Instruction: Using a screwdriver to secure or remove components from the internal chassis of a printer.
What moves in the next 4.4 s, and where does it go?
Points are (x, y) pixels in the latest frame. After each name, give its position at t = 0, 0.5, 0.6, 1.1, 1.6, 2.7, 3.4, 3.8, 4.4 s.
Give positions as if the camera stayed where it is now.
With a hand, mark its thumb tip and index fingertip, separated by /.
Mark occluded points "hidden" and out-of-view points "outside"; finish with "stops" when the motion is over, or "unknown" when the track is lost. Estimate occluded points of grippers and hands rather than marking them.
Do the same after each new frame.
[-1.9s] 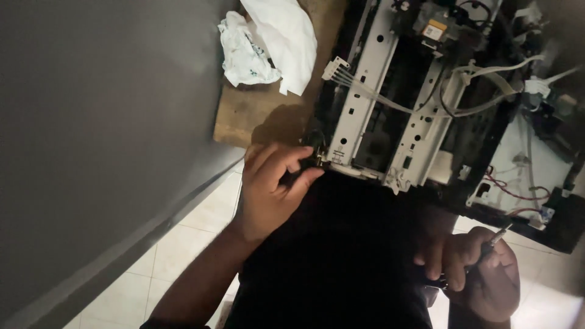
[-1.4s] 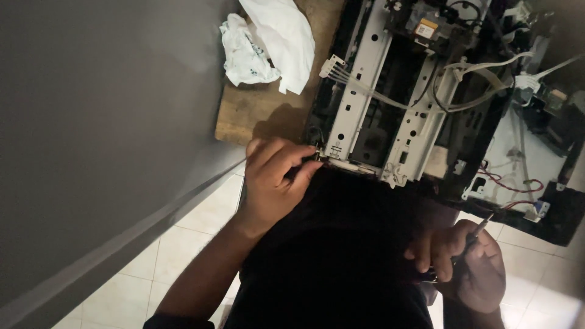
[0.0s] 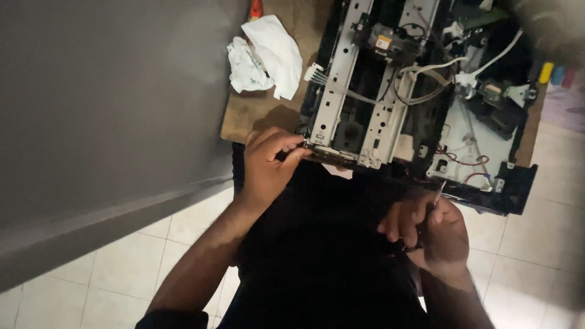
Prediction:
black and red multi-bit screwdriver: (413, 236) (348, 210) (342, 214) (268, 217) (288, 214) (289, 211) stops
left hand: (313, 150)/(303, 142) (312, 152)/(305, 138) (304, 154)/(297, 138) (258, 245)/(273, 229) (290, 244)/(283, 245) (291, 237)/(280, 234) (292, 235)/(281, 232) (292, 235)/(281, 231) (289, 230)/(281, 224)
right hand: (435, 215)/(415, 222) (375, 166)/(358, 165) (368, 168)/(351, 167) (282, 172)/(268, 171) (301, 182)/(291, 184) (304, 173)/(293, 172) stops

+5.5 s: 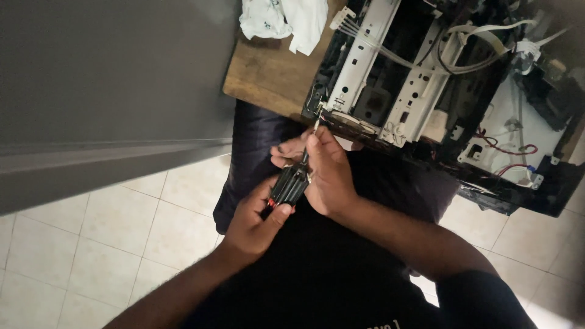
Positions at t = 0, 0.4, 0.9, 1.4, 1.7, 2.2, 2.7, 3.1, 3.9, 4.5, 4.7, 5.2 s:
left hand: (288, 204)/(291, 179) (278, 201)/(285, 184) (290, 209)/(277, 179) (288, 207)/(285, 182) (274, 196)/(289, 177) (296, 214)/(280, 189) (278, 198)/(283, 177) (282, 196)/(289, 174) (294, 202)/(293, 176) (299, 208)/(289, 164) (275, 185)/(299, 177) (278, 182)/(304, 175)
right hand: (313, 137)/(303, 136) (315, 132)/(301, 133) (311, 138)/(300, 142) (314, 136)/(298, 136) (312, 137)/(302, 142) (312, 140)/(301, 139) (318, 137)/(301, 139) (312, 140)/(301, 144) stops

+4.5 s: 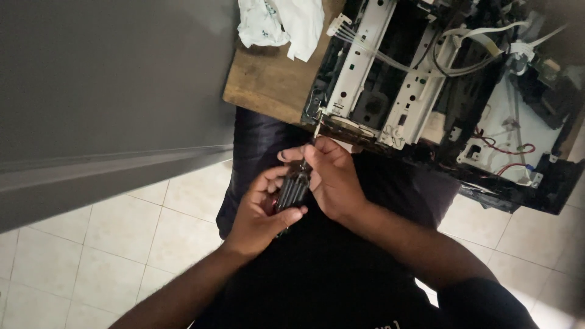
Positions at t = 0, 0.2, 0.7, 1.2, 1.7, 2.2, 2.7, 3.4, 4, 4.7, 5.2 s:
left hand: (302, 212)/(291, 169) (277, 190)/(301, 181) (280, 188)/(306, 180) (286, 196)/(297, 173) (297, 208)/(288, 170) (292, 202)/(288, 173) (276, 185)/(307, 185) (297, 212)/(293, 172) (300, 207)/(289, 177) (303, 207)/(293, 164) (296, 209)/(293, 179)
right hand: (309, 146)/(305, 150) (314, 145)/(303, 153) (315, 147)/(303, 149) (312, 146)/(300, 150) (307, 146)/(302, 148) (317, 137)/(301, 140) (321, 137)/(303, 142) (312, 145)/(295, 154) (311, 147)/(303, 152) (329, 133)/(296, 147) (309, 148)/(301, 140)

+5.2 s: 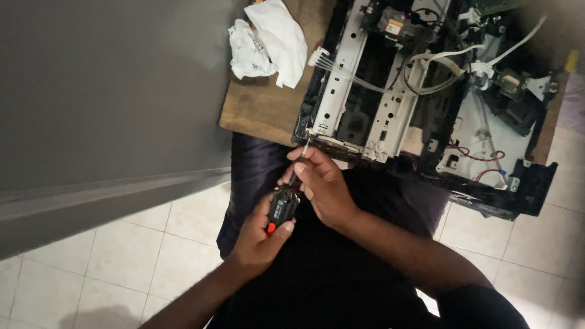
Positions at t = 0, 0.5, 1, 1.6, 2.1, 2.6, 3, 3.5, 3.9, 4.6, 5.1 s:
left hand: (289, 224)/(286, 195) (281, 216)/(286, 190) (286, 222)/(282, 190) (268, 208)/(291, 198) (286, 216)/(285, 195) (273, 207)/(298, 199) (287, 221)/(286, 192) (283, 214)/(282, 189) (279, 212)/(282, 194) (280, 214)/(280, 195) (284, 215)/(289, 195)
right hand: (297, 164)/(289, 158) (298, 163)/(287, 156) (300, 162)/(286, 148) (305, 162)/(294, 164) (302, 162)/(295, 162) (305, 160)/(289, 168) (308, 158)/(290, 162) (299, 164)/(288, 169) stops

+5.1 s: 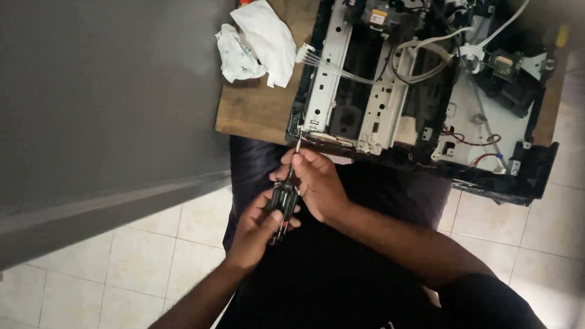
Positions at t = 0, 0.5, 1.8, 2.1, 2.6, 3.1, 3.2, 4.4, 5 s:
black and red multi-bit screwdriver: (284, 196) (283, 197) (279, 193) (275, 198) (342, 203) (344, 196) (343, 195) (341, 196) (346, 198)
crumpled ink-stained tissue: (239, 56) (239, 56) (239, 56) (239, 56) (239, 56) (239, 45) (241, 49) (304, 152) (309, 157)
left hand: (281, 213)/(287, 193) (276, 212)/(285, 198) (278, 207)/(276, 184) (279, 220)/(266, 192) (262, 127)/(247, 91) (255, 62)/(232, 25) (244, 62)/(222, 26) (296, 131)/(302, 148) (308, 136)/(314, 149)
right hand: (295, 157)/(285, 162) (297, 156)/(280, 157) (302, 155)/(278, 156) (289, 171)/(270, 167) (370, 174)/(350, 188) (365, 168)/(349, 184) (362, 161)/(345, 180) (366, 158)/(344, 179) (361, 147)/(345, 171)

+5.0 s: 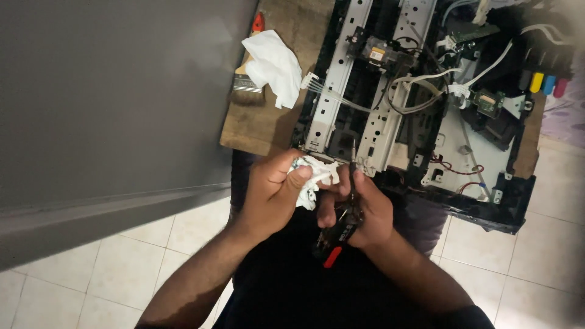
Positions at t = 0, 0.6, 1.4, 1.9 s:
black and red multi-bit screwdriver: (344, 219) (351, 227) (305, 222) (280, 217)
crumpled ink-stained tissue: (313, 179) (295, 180) (264, 121) (264, 121)
left hand: (313, 161)/(318, 173) (282, 164)/(304, 153) (288, 233)/(308, 195) (284, 232)/(284, 231)
right hand: (359, 172)/(344, 193) (365, 169)/(355, 189) (325, 193)/(308, 178) (289, 185)/(276, 187)

